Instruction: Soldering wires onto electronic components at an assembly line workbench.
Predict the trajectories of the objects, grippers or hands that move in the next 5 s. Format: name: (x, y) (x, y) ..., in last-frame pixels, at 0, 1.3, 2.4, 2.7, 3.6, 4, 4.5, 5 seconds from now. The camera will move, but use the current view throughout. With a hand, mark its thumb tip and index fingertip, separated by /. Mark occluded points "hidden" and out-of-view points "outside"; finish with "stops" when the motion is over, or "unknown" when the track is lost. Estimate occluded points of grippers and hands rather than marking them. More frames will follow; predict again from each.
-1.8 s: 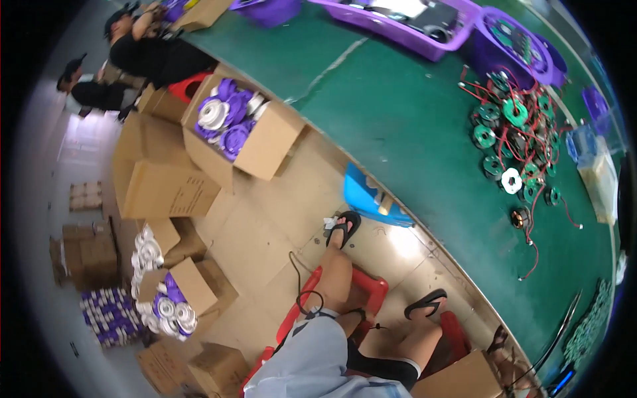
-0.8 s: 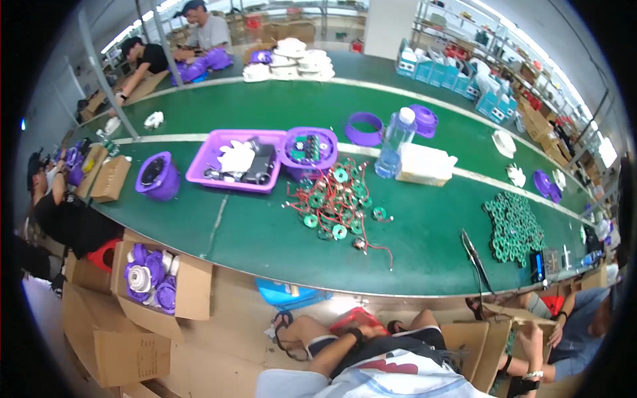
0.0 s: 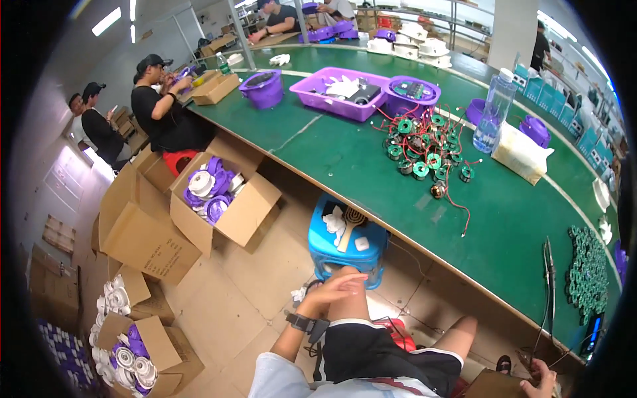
soldering iron: (550, 279) (550, 279) (558, 275) (562, 276) (555, 287) (578, 290) (572, 304) (569, 301)
red wire with white connector: (476, 163) hidden hidden hidden hidden hidden hidden (471, 197)
left hand: (356, 297)/(367, 281) (363, 306)/(367, 307) (559, 279)/(563, 276) (569, 288)/(575, 284) (562, 289)/(564, 293) (557, 304)/(563, 299) (478, 196)/(482, 195) (472, 184)/(466, 179)
right hand: (524, 382)/(537, 360) (559, 327)/(568, 316) (574, 289)/(570, 286) (581, 292)/(573, 294) (568, 293)/(571, 284) (585, 301)/(589, 294) (576, 303)/(582, 299) (575, 306)/(581, 303)

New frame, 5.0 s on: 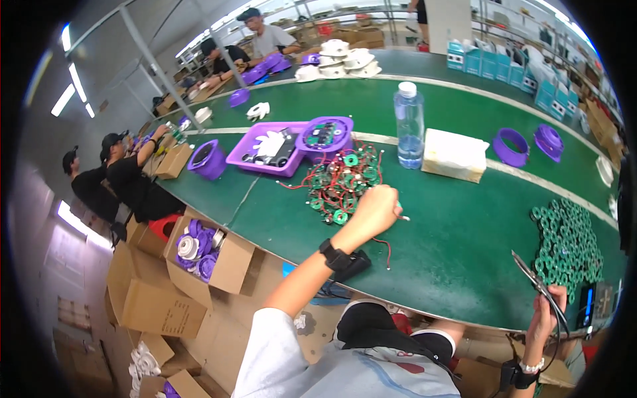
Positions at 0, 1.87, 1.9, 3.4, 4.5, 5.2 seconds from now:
soldering iron: (539, 287) (544, 282) (544, 282) (494, 303) hidden (543, 284)
red wire with white connector: (402, 218) (438, 298) (438, 298) (430, 277) (431, 276) (402, 235)
left hand: (397, 209)/(390, 206) (443, 276)/(443, 273) (444, 277)/(444, 273) (416, 275)/(415, 272) (416, 276)/(415, 274) (398, 257)/(399, 239)
right hand: (542, 296)/(551, 289) (549, 291)/(556, 286) (549, 292)/(556, 286) (489, 301)/(502, 298) unknown

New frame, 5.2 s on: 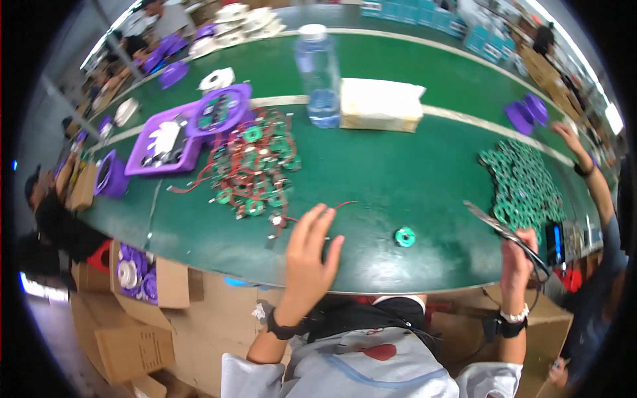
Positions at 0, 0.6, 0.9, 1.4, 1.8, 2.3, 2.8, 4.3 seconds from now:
soldering iron: (508, 235) (545, 226) (548, 244) (511, 248) (505, 245) (501, 270) (471, 284) (473, 281)
green ring coil: (278, 221) (278, 221) (278, 221) (278, 221) (309, 247) (418, 258) stops
red wire with white connector: (313, 229) (313, 229) (313, 229) (295, 228) (304, 229) (394, 259) (400, 271) (397, 274)
left hand: (335, 240)/(332, 219) (387, 264)/(387, 256) (388, 266)/(404, 239) (321, 248)/(304, 248) (299, 229)/(296, 236) (378, 257)/(377, 259) (381, 272)/(376, 273) (383, 275)/(380, 277)
right hand: (512, 240)/(519, 237) (547, 235)/(550, 229) (549, 256)/(552, 251) (517, 258)/(525, 250) (512, 254)/(520, 248) (505, 277)/(513, 271) (468, 290)/(482, 284) (473, 286)/(485, 281)

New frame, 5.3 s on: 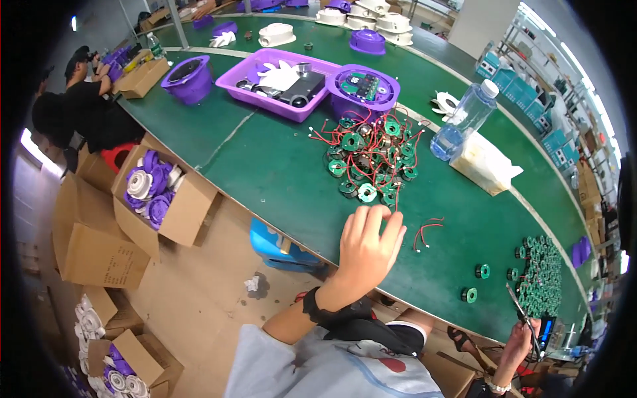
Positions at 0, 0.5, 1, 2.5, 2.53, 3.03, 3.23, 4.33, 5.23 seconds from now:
soldering iron: (526, 320) (526, 331) (534, 349) (507, 320) (506, 319) (488, 326) (487, 326) (485, 326) (509, 323)
green ring coil: (513, 275) (513, 275) (513, 275) (466, 284) (466, 284) (466, 285) (467, 285) (468, 285) (456, 281)
red wire with white connector: (422, 229) (440, 235) (475, 183) stops
red wire with white connector: (428, 227) (440, 235) (492, 191) stops
red wire with white connector: (525, 283) (525, 283) (525, 283) (460, 280) (458, 280) (456, 282) (457, 283) (458, 283) (467, 273)
left hand: (403, 232)/(399, 217) (430, 242)/(424, 235) (463, 240)/(463, 231) (456, 287)/(458, 283) (454, 286)/(456, 281) (450, 285)/(449, 284) (455, 288)/(450, 286) (455, 286)/(452, 286) (461, 271)/(454, 277)
right hand: (526, 326)/(532, 322) (525, 333)/(528, 333) (533, 355)/(537, 354) (506, 324)/(515, 323) (505, 324)/(514, 323) (484, 329)/(495, 328) (484, 330)/(495, 329) (480, 328)/(491, 328) (510, 326)/(517, 327)

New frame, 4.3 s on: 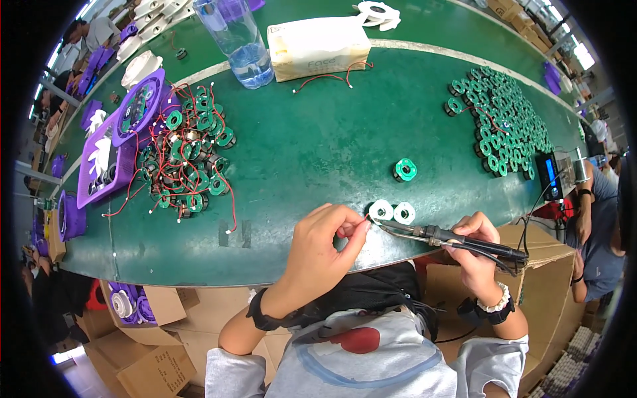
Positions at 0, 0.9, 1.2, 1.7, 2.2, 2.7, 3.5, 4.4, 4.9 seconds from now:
soldering iron: (453, 239) (485, 218) (495, 214) (465, 219) (458, 218) (456, 220) (538, 194) (562, 218) (542, 215)
green ring coil: (381, 211) (357, 220) (392, 192) (397, 187) stops
green ring coil with red wire: (453, 106) (453, 106) (453, 106) (453, 106) (453, 106) (453, 106) (453, 106) (381, 139) (312, 174)
red wire with white connector: (365, 218) (371, 194) (372, 186) (369, 190) (370, 190) (370, 192) (371, 93) stops
left hand: (362, 225)/(358, 228) (352, 206)/(350, 217) (368, 193)/(367, 200) (358, 195)/(353, 201) (360, 196)/(354, 201) (360, 198)/(354, 201) (348, 140)/(328, 135) (481, 104)/(474, 116) (306, 143)/(306, 137)
right hand: (446, 245)/(462, 236) (490, 224)/(502, 217) (500, 220)/(511, 216) (458, 223)/(471, 217) (453, 223)/(468, 217) (450, 225)/(464, 219) (544, 208)/(550, 205) (568, 229)/(572, 227) (552, 227)/(558, 221)

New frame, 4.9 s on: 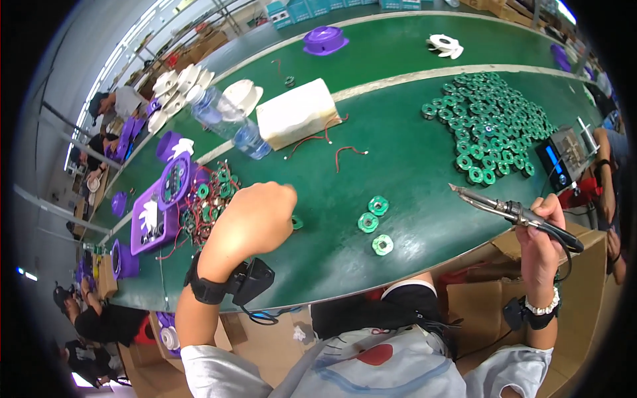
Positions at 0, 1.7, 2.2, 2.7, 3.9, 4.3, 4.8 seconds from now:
soldering iron: (520, 214) (415, 236) (415, 239) (415, 242) (418, 238) (415, 242) (446, 228)
green ring coil with red wire: (296, 223) (346, 218) (346, 218) (346, 218) (341, 220) (333, 225) (325, 227)
left hand: (282, 203)/(286, 197) (310, 236)/(305, 241) (312, 242)/(306, 246) (311, 242)/(304, 247) (302, 241)/(299, 245) (293, 235)/(292, 233) (299, 230)/(304, 211)
right hand: (532, 224)/(542, 214) (411, 242)/(423, 233) (408, 247)/(421, 237) (407, 248)/(420, 238) (409, 244)/(421, 235) (406, 248)/(417, 238) (448, 234)/(461, 225)

